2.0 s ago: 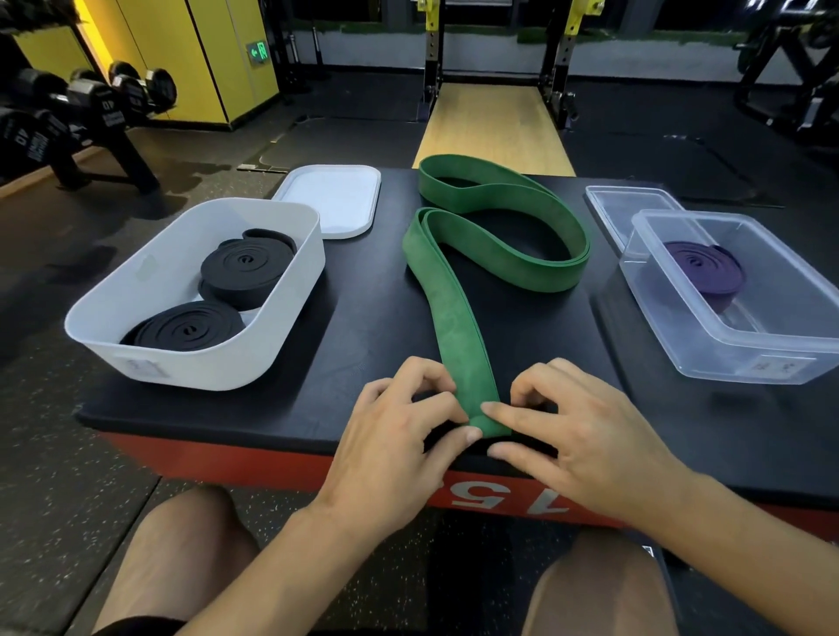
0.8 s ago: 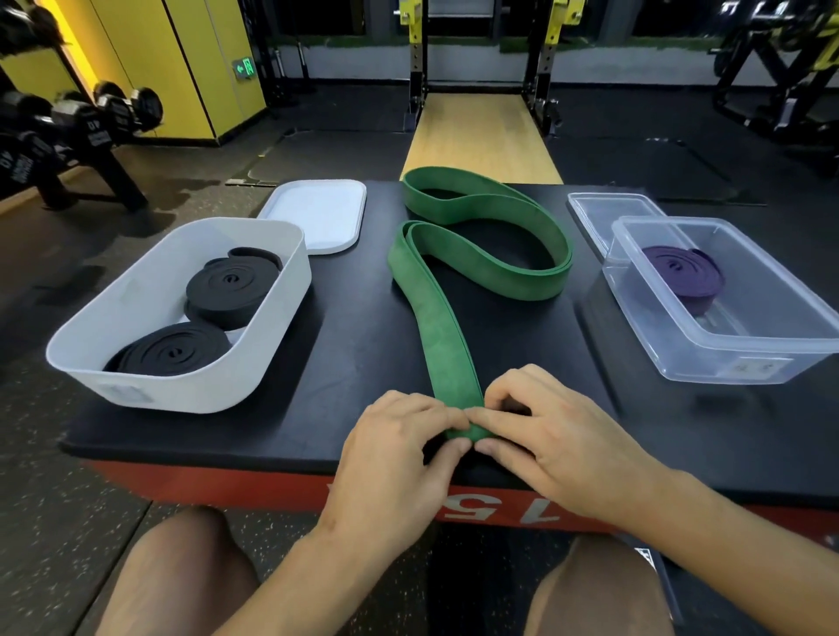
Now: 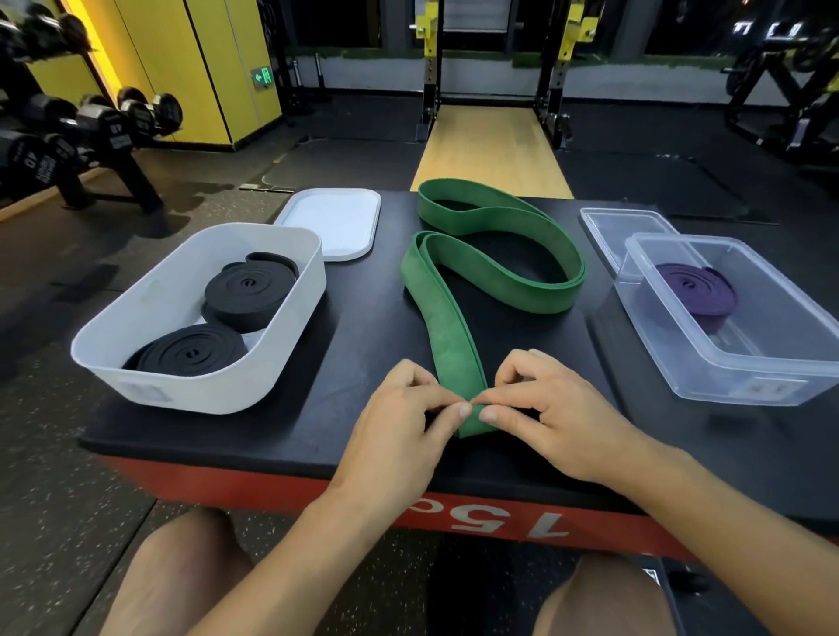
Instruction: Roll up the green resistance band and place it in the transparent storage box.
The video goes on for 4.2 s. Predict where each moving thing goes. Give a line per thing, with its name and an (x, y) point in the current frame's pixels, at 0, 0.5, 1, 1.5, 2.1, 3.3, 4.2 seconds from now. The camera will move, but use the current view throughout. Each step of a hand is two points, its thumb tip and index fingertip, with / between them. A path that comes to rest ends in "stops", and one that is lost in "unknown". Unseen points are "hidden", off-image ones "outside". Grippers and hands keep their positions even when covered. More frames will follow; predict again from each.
left hand: (468, 402)/(475, 401) (454, 378)/(457, 397) (466, 394)/(463, 395) (450, 372)/(450, 385) (436, 366)/(398, 404) (413, 377)/(412, 377) (410, 361)/(428, 361)
right hand: (482, 408)/(466, 403) (471, 441)/(463, 399) (465, 407)/(454, 381) (457, 403)/(444, 375) (408, 404)/(426, 380) (401, 413)/(405, 373) (442, 403)/(426, 382)

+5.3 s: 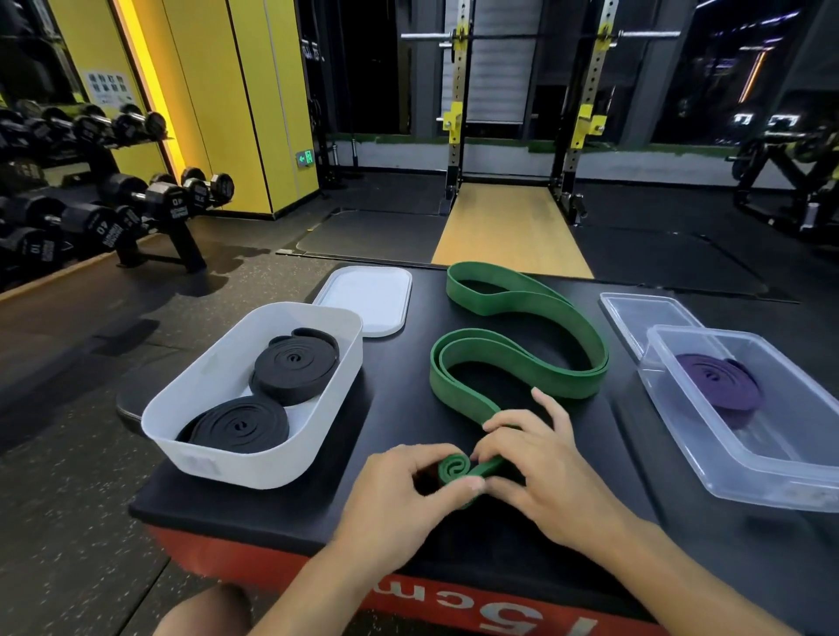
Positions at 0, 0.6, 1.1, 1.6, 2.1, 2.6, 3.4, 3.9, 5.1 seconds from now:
left hand: (480, 475)/(482, 465) (472, 494)/(460, 394) (493, 473)/(471, 391) (487, 456)/(464, 436) (470, 467)/(462, 410) (468, 468)/(465, 402) (444, 446)/(454, 418) (456, 448)/(450, 396) (460, 460)/(434, 377)
right hand: (473, 483)/(481, 465) (461, 492)/(451, 402) (457, 503)/(449, 451) (453, 485)/(462, 457) (425, 506)/(463, 460) (441, 505)/(441, 451) (425, 505)/(460, 448) (449, 500)/(433, 440) (450, 504)/(419, 440)

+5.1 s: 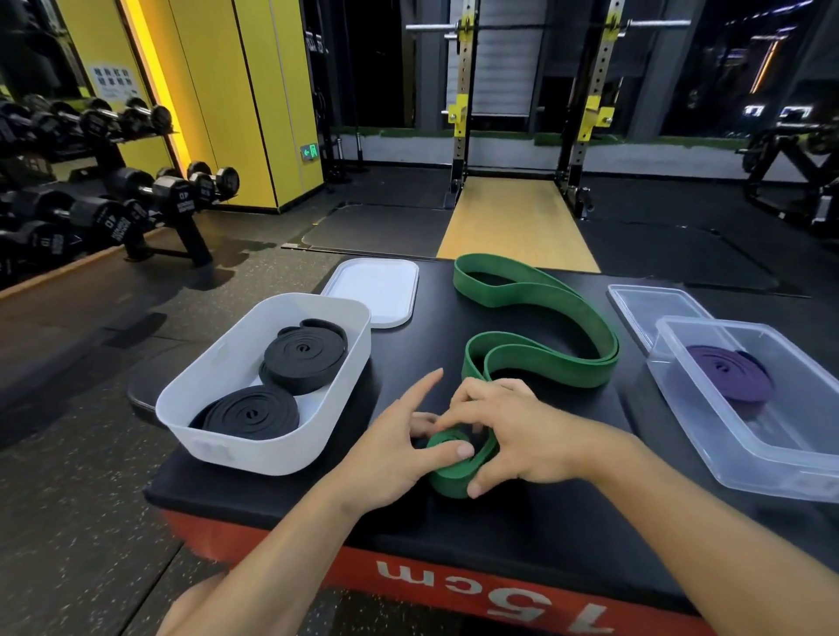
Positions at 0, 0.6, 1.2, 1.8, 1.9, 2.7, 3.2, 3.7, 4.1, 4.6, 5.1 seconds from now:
left hand: (469, 447)/(443, 366) (465, 450)/(455, 423) (468, 453)/(442, 370) (459, 444)/(453, 401) (462, 444)/(454, 399) (453, 435)/(446, 388) (455, 438)/(443, 397) (448, 436)/(432, 365) (450, 432)/(444, 403) (448, 438)/(428, 412) (440, 418)/(449, 405)
right hand: (459, 491)/(428, 429) (412, 477)/(469, 438) (456, 485)/(427, 416) (407, 486)/(464, 440) (424, 496)/(468, 438) (431, 491)/(459, 425) (438, 486)/(456, 427) (435, 486)/(446, 426) (407, 467)/(472, 439) (458, 484)/(435, 386) (442, 487)/(464, 421)

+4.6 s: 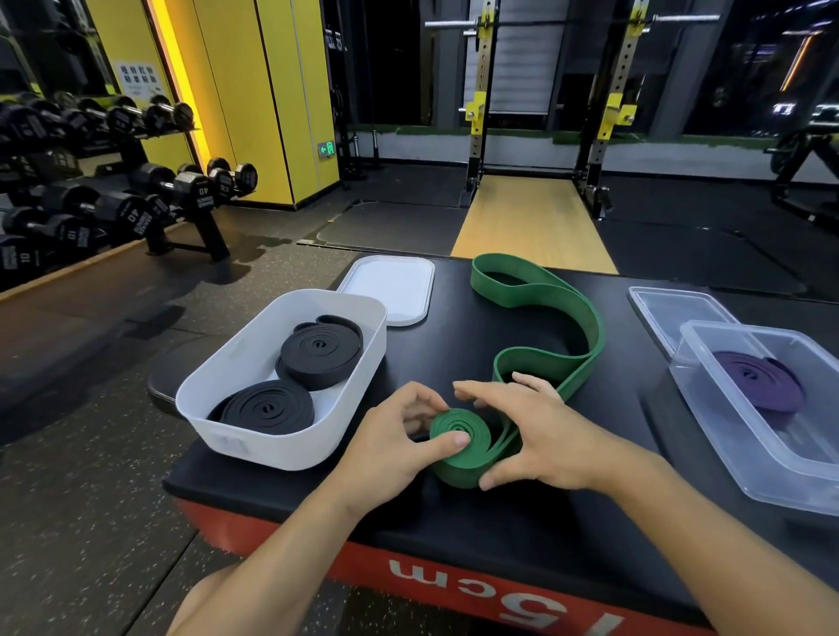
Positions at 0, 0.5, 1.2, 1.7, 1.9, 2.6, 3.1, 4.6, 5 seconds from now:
green resistance band: (528, 362) (529, 360) (526, 366) (530, 365) (529, 365) (530, 373) (522, 366) (521, 368) (476, 423)
left hand: (464, 439)/(444, 412) (456, 419)/(465, 405) (469, 431)/(456, 405) (468, 430)/(462, 417) (467, 430)/(465, 407) (469, 435)/(458, 396) (470, 445)/(442, 409) (460, 432)/(447, 411) (488, 450)/(478, 399)
right hand: (473, 486)/(451, 386) (457, 489)/(480, 422) (474, 480)/(457, 385) (464, 484)/(458, 411) (454, 485)/(471, 420) (432, 470)/(490, 431) (489, 471)/(448, 386) (481, 480)/(460, 383) (442, 480)/(501, 430)

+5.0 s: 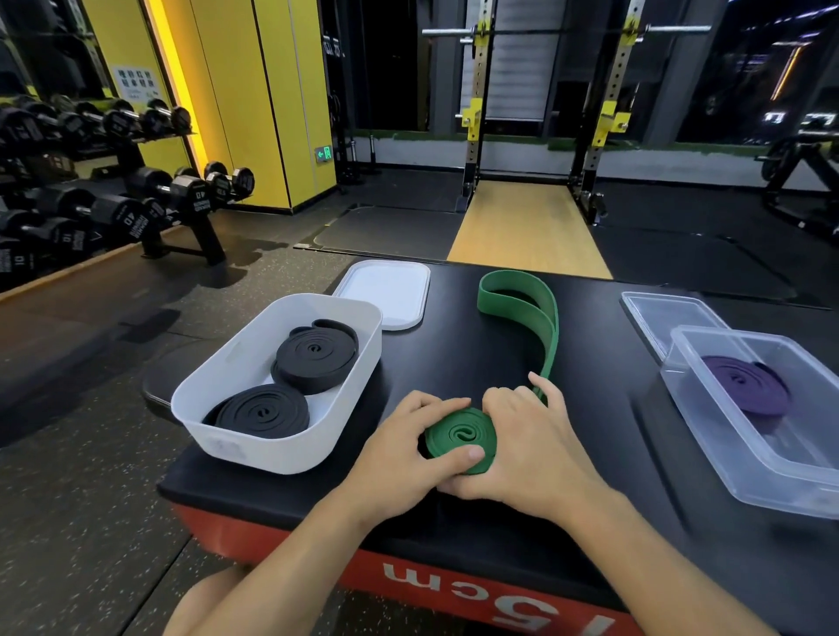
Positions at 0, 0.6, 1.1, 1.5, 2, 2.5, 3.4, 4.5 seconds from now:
left hand: (481, 453)/(472, 403) (473, 454)/(461, 408) (462, 436)/(454, 410) (462, 437)/(455, 408) (469, 436)/(463, 387) (466, 432)/(461, 385) stops
right hand: (435, 483)/(494, 434) (461, 494)/(453, 406) (433, 477)/(484, 427) (477, 489)/(453, 381) (439, 468)/(492, 433) (472, 485)/(457, 381) (455, 479)/(480, 415) (513, 414)/(507, 386)

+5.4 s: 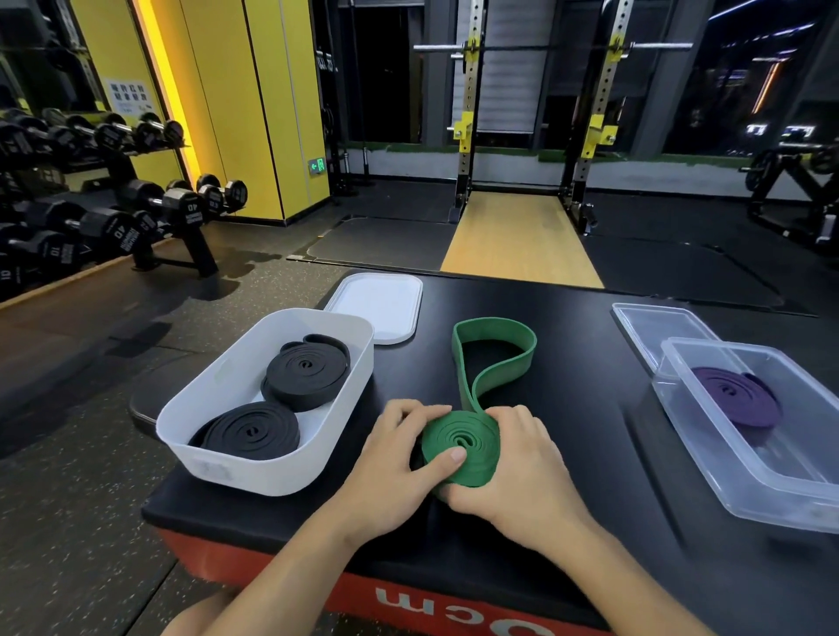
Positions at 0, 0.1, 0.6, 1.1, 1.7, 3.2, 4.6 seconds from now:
green resistance band: (467, 437) (469, 436) (478, 442) (471, 445) (473, 446) (494, 440) (509, 432)
left hand: (460, 449)/(452, 409) (464, 454)/(451, 402) (467, 446)/(448, 433) (463, 450)/(450, 431) (455, 438)/(454, 408) (451, 410)/(494, 376) (490, 415)/(487, 378)
right hand: (437, 483)/(475, 429) (439, 476)/(487, 440) (463, 506)/(475, 412) (463, 518)/(470, 401) (461, 508)/(467, 429) (480, 478)/(505, 380) (492, 484)/(517, 386)

